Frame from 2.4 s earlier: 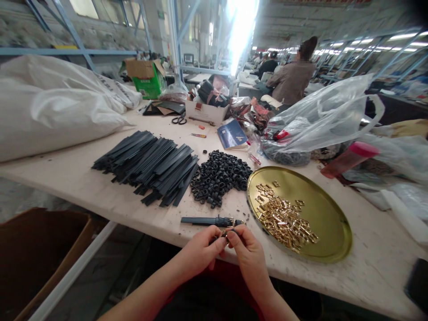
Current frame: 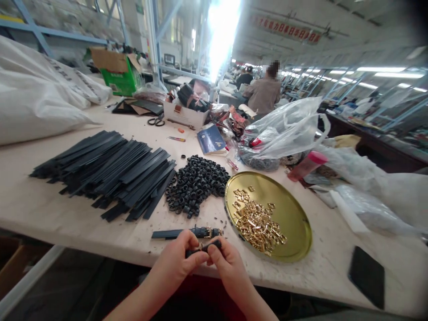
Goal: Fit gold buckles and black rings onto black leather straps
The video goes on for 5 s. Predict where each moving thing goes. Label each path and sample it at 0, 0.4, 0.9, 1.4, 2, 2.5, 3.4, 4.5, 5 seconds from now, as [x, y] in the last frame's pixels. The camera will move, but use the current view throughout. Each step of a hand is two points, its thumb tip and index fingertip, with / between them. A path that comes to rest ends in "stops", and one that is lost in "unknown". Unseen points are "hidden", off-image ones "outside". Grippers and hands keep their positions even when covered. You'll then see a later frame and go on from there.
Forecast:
black leather strap: [204, 248] [200, 232] [198, 230] [192, 238] [196, 243] [196, 251] [195, 281] [195, 284] [199, 274]
gold buckle: [201, 246] [191, 238] [189, 234] [191, 239] [194, 245] [207, 242] hidden hidden hidden
black ring: hidden hidden [221, 194] [198, 237] [197, 244] [197, 248] [195, 281] [194, 285] [200, 275]
left hand: [206, 255]/[201, 251] [200, 235]/[199, 242] [196, 232]/[196, 240] [196, 239]/[197, 247] [193, 246]/[193, 237] [198, 254]/[196, 254] [194, 289]/[203, 279] [188, 291]/[201, 268] [195, 286]/[202, 274]
right hand: [210, 244]/[208, 258] [231, 195]/[231, 199] [220, 196]/[219, 194] [201, 233]/[199, 231] [202, 236]/[201, 244] [200, 247]/[204, 252] [202, 277]/[198, 281] [201, 284]/[199, 281] [206, 272]/[198, 267]

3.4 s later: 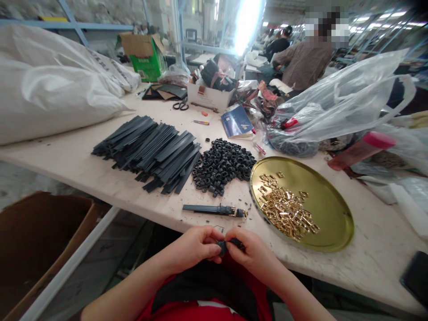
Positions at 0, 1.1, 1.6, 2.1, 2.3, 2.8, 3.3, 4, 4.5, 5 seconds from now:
black leather strap: [221, 246] [222, 249] [225, 242] [217, 203] [203, 201] stops
black ring: [222, 245] [220, 249] [226, 242] [226, 224] [227, 217] [227, 203] stops
black leather strap: hidden hidden hidden hidden hidden [206, 166] [201, 216] [202, 228] [217, 211] [221, 206]
black ring: hidden hidden hidden hidden hidden hidden hidden [235, 188] [226, 209] [220, 207]
left hand: [223, 251]/[229, 245] [216, 253]/[226, 238] [222, 249]/[228, 242] [214, 200]/[214, 200] [191, 178]/[191, 179] [186, 181]/[186, 183] [217, 201]/[215, 206] [220, 207]/[223, 209] [220, 214]/[219, 226] [219, 203]/[216, 216]
right hand: [228, 244]/[224, 247] [226, 250]/[225, 247] [231, 241]/[224, 236] [228, 200]/[225, 201] [227, 204]/[224, 200] [232, 206]/[232, 193] [226, 203]/[224, 210] [237, 183]/[234, 180] [227, 205]/[227, 202] [251, 192]/[249, 194]

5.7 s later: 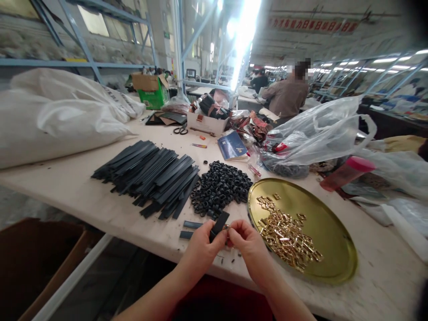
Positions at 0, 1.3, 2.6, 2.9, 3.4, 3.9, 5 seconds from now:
black leather strap: [218, 226] [220, 248] [223, 253] [224, 256] [220, 255] [207, 234] [222, 224]
gold buckle: [227, 227] [214, 249] [216, 261] [217, 262] [213, 259] [198, 239] hidden
left hand: [227, 230]/[225, 236] [218, 258]/[217, 264] [220, 262]/[216, 274] [220, 264]/[216, 274] [219, 263]/[210, 276] [207, 239]/[211, 237] [222, 226]/[221, 234]
right hand: [227, 229]/[229, 233] [220, 251]/[220, 256] [218, 264]/[220, 257] [220, 261]/[221, 259] [219, 257]/[222, 262] [224, 218]/[218, 219] [235, 226]/[226, 218]

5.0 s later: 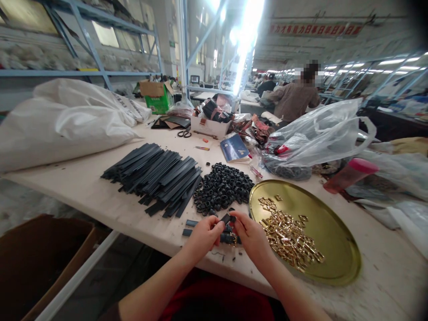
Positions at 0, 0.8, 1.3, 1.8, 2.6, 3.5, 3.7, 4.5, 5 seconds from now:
black leather strap: [223, 221] [218, 227] [216, 235] [219, 236] [223, 252] [224, 235] [207, 229] stops
gold buckle: hidden hidden hidden [221, 239] [243, 253] [238, 243] [237, 242] [233, 236] [233, 236]
black ring: [232, 218] [226, 227] [226, 233] [226, 239] [228, 253] hidden hidden [228, 235] [228, 235]
black leather strap: hidden hidden hidden hidden hidden hidden hidden [191, 212] [203, 256]
left hand: [224, 222]/[223, 231] [220, 232]/[220, 243] [223, 237]/[224, 247] [219, 243]/[222, 235] [226, 262]/[226, 256] [227, 247]/[224, 253] [202, 209]/[200, 208] [193, 215]/[184, 218] [214, 234]/[211, 217]
right hand: [236, 223]/[228, 216] [231, 223]/[227, 217] [229, 231]/[225, 233] [234, 236]/[228, 244] [233, 246]/[236, 248] [230, 240]/[226, 239] [225, 229]/[222, 227] [240, 220]/[237, 213] [234, 210]/[231, 211]

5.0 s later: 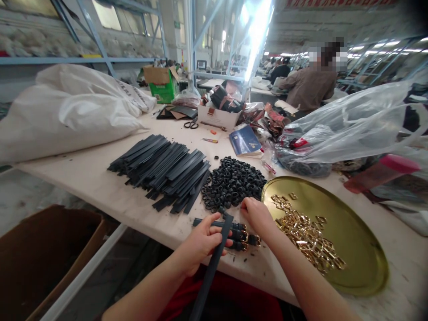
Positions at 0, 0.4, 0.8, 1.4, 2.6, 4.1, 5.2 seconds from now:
black leather strap: [214, 259] [233, 223] [237, 240] [242, 247] [244, 239] [236, 249] [243, 248]
black ring: [243, 217] [242, 223] [245, 236] [245, 246] hidden hidden hidden
gold buckle: hidden hidden hidden hidden [300, 227] [242, 243] [237, 250]
left hand: [227, 236]/[221, 216] [230, 228]/[230, 234] [233, 244]/[231, 253] [240, 253]/[236, 265] [241, 245]/[241, 248] [243, 254]/[243, 262] [240, 255]/[239, 264]
right hand: [245, 208]/[242, 209] [241, 219]/[246, 223] [251, 233]/[249, 229] [249, 243]/[251, 245] [299, 226]/[298, 231] [246, 245]/[242, 243] [248, 245]/[246, 253]

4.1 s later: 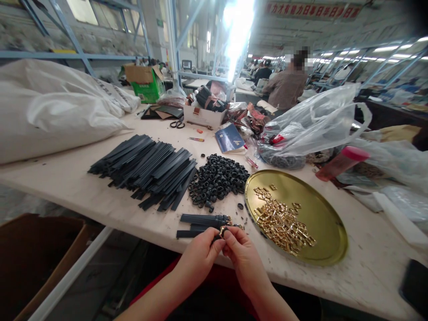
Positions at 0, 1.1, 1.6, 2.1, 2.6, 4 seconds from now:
black leather strap: [218, 236] [225, 235] [224, 237] [225, 238] [227, 241] [212, 229]
gold buckle: [223, 231] [219, 238] [219, 241] [221, 244] [218, 245] [206, 232]
left hand: [224, 240]/[225, 248] [221, 242]/[221, 250] [222, 243]/[222, 253] [225, 245]/[222, 254] [223, 248]/[216, 257] [218, 228]/[216, 234]
right hand: [226, 231]/[224, 231] [229, 232]/[227, 240] [228, 233]/[227, 241] [228, 232]/[227, 241] [222, 244]/[225, 246] [238, 204]/[238, 209]

